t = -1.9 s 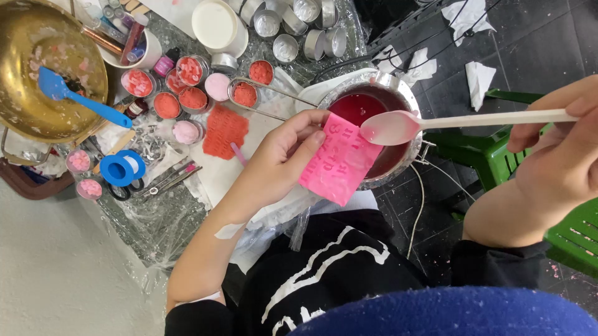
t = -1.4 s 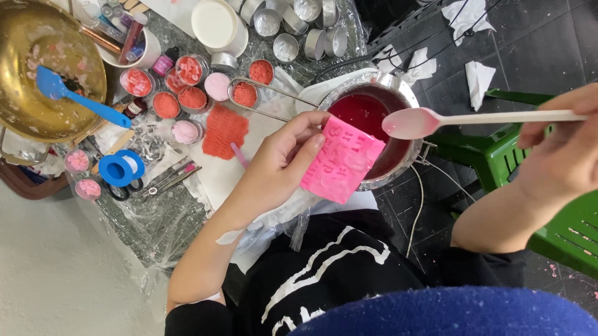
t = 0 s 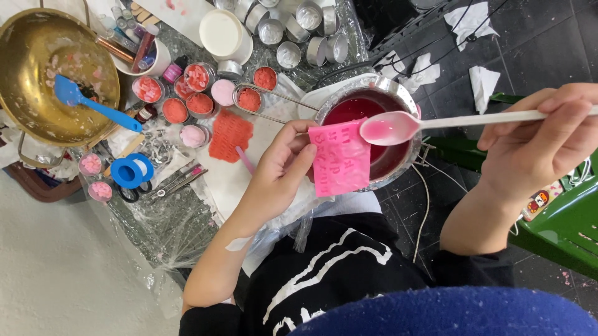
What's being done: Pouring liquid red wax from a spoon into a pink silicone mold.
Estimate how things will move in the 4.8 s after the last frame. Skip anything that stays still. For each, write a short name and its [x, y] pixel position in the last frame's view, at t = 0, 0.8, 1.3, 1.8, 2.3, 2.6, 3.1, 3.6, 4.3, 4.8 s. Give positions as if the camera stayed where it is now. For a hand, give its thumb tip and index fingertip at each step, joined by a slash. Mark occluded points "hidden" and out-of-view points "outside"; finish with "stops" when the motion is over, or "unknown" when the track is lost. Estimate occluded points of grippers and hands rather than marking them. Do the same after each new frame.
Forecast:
pink silicone mold: [340, 157] [333, 148] [334, 135] [337, 133] [344, 137] [342, 137] [345, 138] [342, 137] [340, 137] [337, 134]
long white plastic spoon: [481, 119] [458, 131] [460, 140] [492, 140] [498, 163] [498, 160] [475, 194] [492, 158] [489, 181] [489, 148]
left hand: [313, 147]/[321, 130] [305, 149]/[308, 128] [311, 153]/[307, 135] [314, 153]/[314, 135] [322, 157]/[321, 133] [320, 156]/[319, 132] [318, 153]/[317, 129] [314, 151]/[315, 129] [315, 152]/[314, 131] [310, 151]/[308, 130]
right hand: [585, 110]/[541, 110] [486, 128]/[482, 121] [503, 135]/[485, 137] [561, 138]/[523, 142] [560, 183]/[537, 154] [561, 177]/[538, 151] [525, 239]/[519, 204] [562, 171]/[535, 153] [545, 209]/[529, 184] [549, 153]/[518, 144]

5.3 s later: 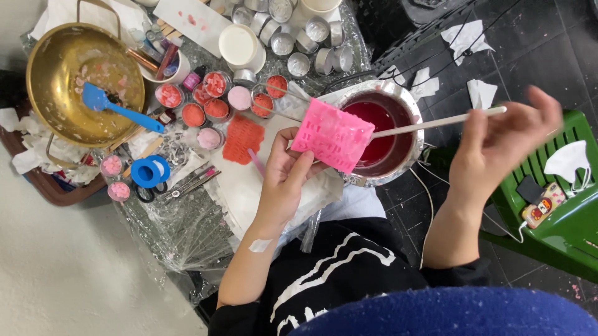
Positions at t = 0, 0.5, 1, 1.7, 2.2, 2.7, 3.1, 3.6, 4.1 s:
pink silicone mold: [333, 135] [278, 131] [256, 123] [332, 128] [336, 127] [337, 130] [339, 131] stops
pink-purple tweezers: [257, 163] [294, 173] [342, 185] [417, 161] [417, 143] [408, 150] [404, 152] [405, 150] [383, 150]
left hand: [310, 152]/[308, 133] [259, 153]/[249, 133] [238, 149]/[227, 131] [308, 147]/[302, 127] [312, 146]/[307, 126] [312, 149]/[307, 131] [315, 152]/[308, 132] stops
right hand: [479, 104]/[530, 93] [281, 187]/[264, 179] [339, 188]/[336, 179] [396, 151]/[398, 144] [398, 149]/[410, 119] [383, 150]/[403, 128] [378, 157]/[405, 134] [381, 150]/[411, 125] [383, 155]/[395, 149]

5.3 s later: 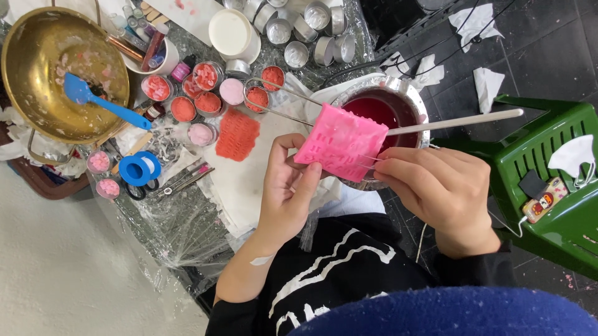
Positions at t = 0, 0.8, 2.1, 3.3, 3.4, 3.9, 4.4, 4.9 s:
long white plastic spoon: [443, 124] [441, 124] [477, 148] [473, 177] [473, 179] [475, 189] [489, 177] [463, 138]
pink-purple tweezers: [376, 163] [546, 136] [555, 166] [540, 206] [537, 209] [553, 209] [568, 210] [520, 155]
right hand: [373, 170]/[387, 163] [499, 116]/[533, 108] [591, 150]/[539, 153] [593, 216]/[544, 189] [592, 218]/[543, 190] outside/[555, 194] outside/[575, 183] [510, 140]/[488, 137]

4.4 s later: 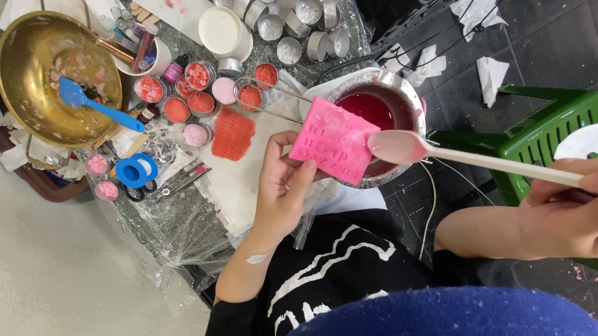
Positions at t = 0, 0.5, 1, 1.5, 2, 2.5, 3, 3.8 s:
long white plastic spoon: [491, 163] [461, 124] [476, 120] [479, 131] [473, 145] [475, 146] [481, 149] [481, 156]
pink-purple tweezers: [575, 195] [522, 139] [561, 117] [546, 147] [549, 162] hidden hidden hidden
right hand: outside/[582, 167] [510, 123]/[489, 122] [545, 106]/[508, 117] outside/[551, 126] outside/[554, 141] outside/[559, 141] outside/[561, 154] outside/[565, 156]

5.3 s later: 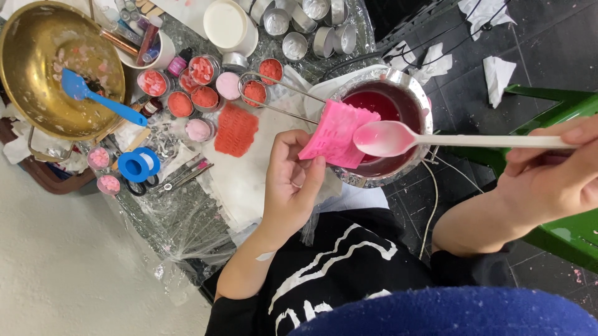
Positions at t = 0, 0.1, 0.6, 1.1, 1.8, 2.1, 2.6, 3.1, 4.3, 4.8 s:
pink silicone mold: [340, 133] [339, 133] [336, 133] [334, 135] [347, 137] [346, 136] [340, 135] [331, 128] [368, 127] [361, 133]
long white plastic spoon: [478, 141] [476, 144] [495, 132] [454, 119] [493, 134] [479, 136] [495, 136] [464, 136] [441, 132] [478, 142]
pink-purple tweezers: [553, 155] [553, 159] [539, 135] [525, 113] [575, 143] outside hidden hidden [495, 139] [553, 158]
left hand: [321, 160]/[312, 140] [321, 160]/[312, 140] [316, 159]/[307, 140] [313, 157]/[310, 136] [327, 156]/[332, 140] [329, 158]/[332, 146] [320, 157]/[323, 146] [314, 151]/[315, 135] [345, 118]/[346, 94] [347, 117]/[348, 108]
right hand: outside/[563, 138] outside/[561, 140] outside/[558, 141] [509, 98]/[482, 113] outside/[557, 139] outside/[550, 141] outside/[556, 148] [507, 138]/[494, 138] [484, 122]/[469, 126] [548, 139]/[519, 145]

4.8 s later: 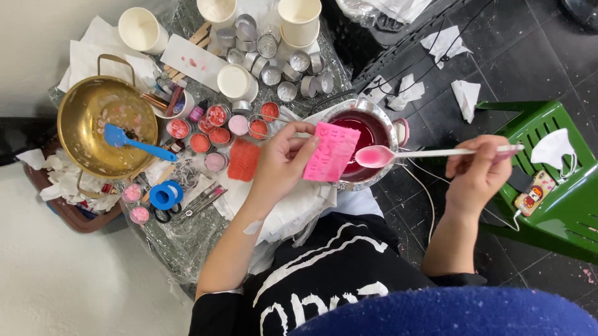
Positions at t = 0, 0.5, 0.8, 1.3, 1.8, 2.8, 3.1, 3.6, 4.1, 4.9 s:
long white plastic spoon: [437, 152] [442, 140] [438, 139] [440, 140] [446, 141] [468, 142] [436, 138] [427, 135] [461, 136] [444, 127]
pink-purple tweezers: [501, 157] [514, 147] [510, 145] [513, 147] [518, 149] [553, 152] [486, 144] [481, 124] [541, 130] [520, 128]
left hand: [316, 141]/[317, 134] [329, 145]/[326, 140] [327, 145]/[324, 140] [324, 146]/[323, 140] [323, 146]/[322, 141] [317, 145]/[321, 139] [315, 145]/[320, 136] [316, 140]/[321, 134] [323, 140]/[327, 132] [328, 144]/[331, 140]
right hand: [492, 141]/[472, 150] [506, 133]/[482, 139] [498, 131]/[476, 137] [501, 131]/[481, 137] [503, 131]/[486, 136] [541, 134]/[512, 138] [478, 127]/[464, 134] [466, 113]/[449, 125] [529, 118]/[501, 132] [504, 114]/[481, 122]

